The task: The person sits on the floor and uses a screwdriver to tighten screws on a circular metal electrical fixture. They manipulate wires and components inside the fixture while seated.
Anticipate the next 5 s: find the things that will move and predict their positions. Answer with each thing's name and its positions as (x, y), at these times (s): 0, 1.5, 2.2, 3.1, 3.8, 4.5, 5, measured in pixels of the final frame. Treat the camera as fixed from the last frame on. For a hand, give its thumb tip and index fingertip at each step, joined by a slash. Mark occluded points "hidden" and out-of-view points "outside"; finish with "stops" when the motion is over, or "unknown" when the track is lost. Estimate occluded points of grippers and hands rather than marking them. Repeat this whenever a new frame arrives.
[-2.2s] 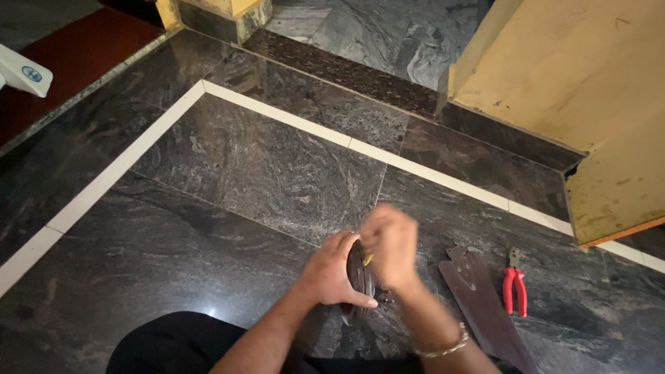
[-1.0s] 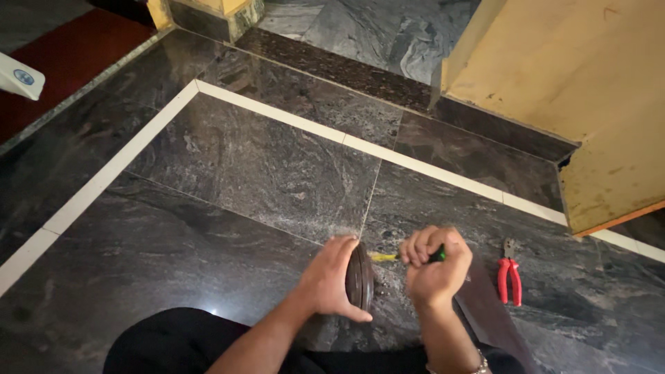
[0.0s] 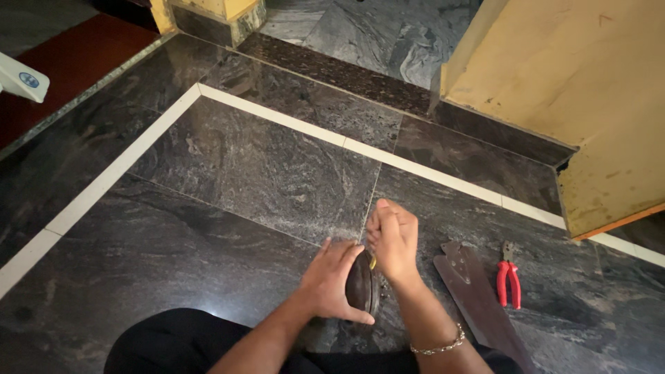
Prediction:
round dark brown metal fixture: (361, 284) (361, 275) (358, 275) (352, 272) (351, 282) stops
green-handled screwdriver with yellow shaft: (378, 249) (389, 259) (376, 268) (381, 258) (389, 254) (393, 260) (399, 248)
left hand: (370, 321)/(360, 244) (370, 313)/(342, 234) (366, 316)/(335, 243) (356, 319)/(336, 236) stops
right hand: (385, 202)/(379, 229) (371, 247)/(378, 250) (355, 268)/(362, 256) (365, 252)/(368, 245) (374, 248)/(380, 256) (440, 229)/(412, 250) (446, 209)/(425, 231)

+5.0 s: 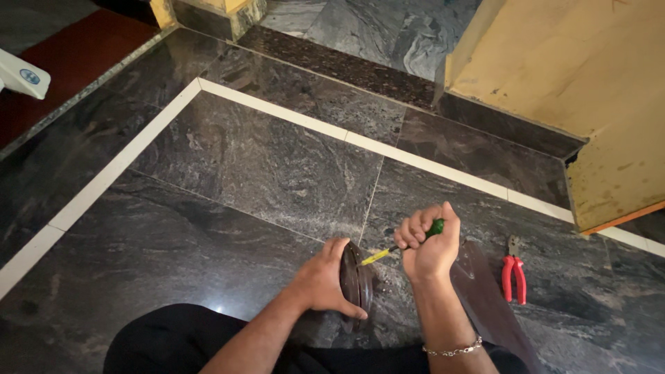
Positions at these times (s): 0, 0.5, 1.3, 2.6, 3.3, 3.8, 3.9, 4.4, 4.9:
round dark brown metal fixture: (355, 278) (356, 283) (360, 288) (362, 284) (355, 272) (359, 274) (359, 274) (355, 267) (349, 257)
green-handled screwdriver with yellow shaft: (402, 244) (409, 247) (390, 231) (408, 243) (404, 272) (404, 261) (407, 258) (405, 258) (394, 266)
left hand: (362, 316)/(342, 235) (361, 323)/(351, 240) (360, 329)/(355, 243) (365, 322)/(357, 240) (365, 299)/(344, 229) (369, 318)/(353, 229) (367, 318)/(354, 229) (360, 305)/(349, 226) (358, 292)/(337, 218)
right hand: (450, 204)/(429, 227) (462, 204)/(437, 227) (423, 187)/(400, 210) (448, 195)/(430, 219) (429, 252)/(416, 276) (443, 241)/(422, 262) (452, 233)/(427, 255) (433, 241)/(422, 266) (425, 249)/(409, 271)

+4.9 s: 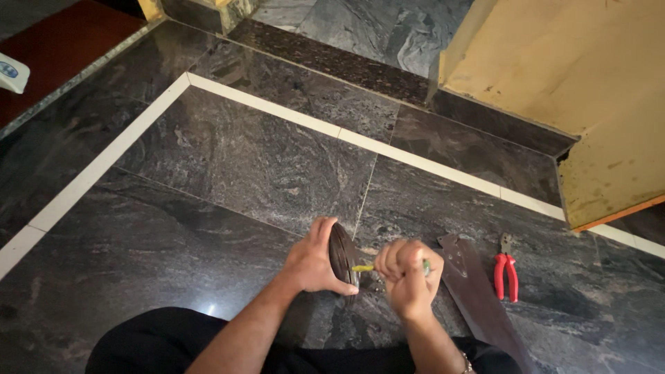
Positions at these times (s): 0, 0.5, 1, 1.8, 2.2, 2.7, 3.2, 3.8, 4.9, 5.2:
round dark brown metal fixture: (343, 257) (338, 259) (356, 281) (352, 285) (354, 283) (351, 275) (344, 273) (349, 276) (345, 266) (345, 266)
green-handled screwdriver with yellow shaft: (389, 268) (374, 253) (385, 237) (393, 235) (397, 231) (394, 259) (389, 256) (392, 261) (392, 262) (397, 255)
left hand: (352, 292)/(330, 217) (351, 285)/(325, 228) (362, 322)/(342, 232) (353, 327)/(344, 239) (354, 324)/(348, 238) (356, 315)/(342, 231) (350, 312)/(336, 230) (354, 316)/(342, 232) (352, 309)/(334, 223) (348, 310)/(335, 224)
right hand: (421, 251)/(404, 273) (394, 227)/(380, 251) (395, 201)/(385, 230) (438, 184)/(418, 213) (424, 179)/(413, 209) (418, 217)/(404, 247) (435, 214)/(407, 240) (438, 221)/(412, 247) (456, 235)/(415, 256) (464, 223)/(423, 243)

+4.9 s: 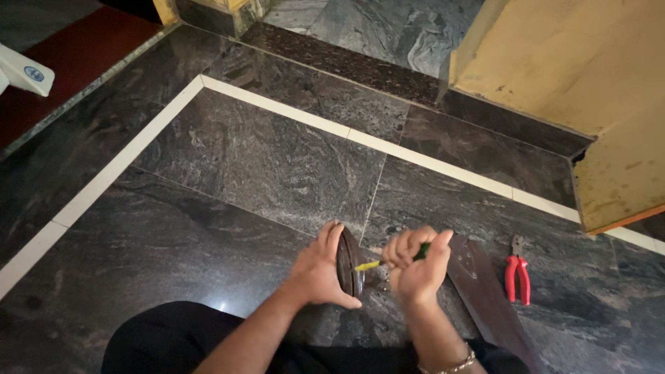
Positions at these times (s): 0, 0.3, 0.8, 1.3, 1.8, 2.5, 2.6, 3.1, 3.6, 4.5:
round dark brown metal fixture: (349, 264) (349, 264) (343, 256) (343, 256) (345, 261) (341, 249) stops
green-handled screwdriver with yellow shaft: (394, 259) (399, 252) (373, 277) (375, 271) (383, 262) (376, 274) (374, 275) (387, 260) (378, 264) (374, 273)
left hand: (356, 305)/(339, 222) (352, 307)/(340, 223) (352, 294)/(329, 215) (348, 297)/(334, 216) (353, 299)/(334, 220) (352, 285)/(326, 212) (353, 285)/(325, 212) (350, 295)/(334, 214) (349, 291)/(333, 213) (349, 295)/(334, 205)
right hand: (458, 233)/(417, 254) (465, 222)/(425, 241) (406, 261)/(384, 277) (417, 266)/(386, 275) (439, 245)/(404, 260) (413, 266)/(389, 281) (415, 267)/(388, 280) (452, 244)/(412, 260) (428, 258)/(397, 271) (418, 273)/(388, 279)

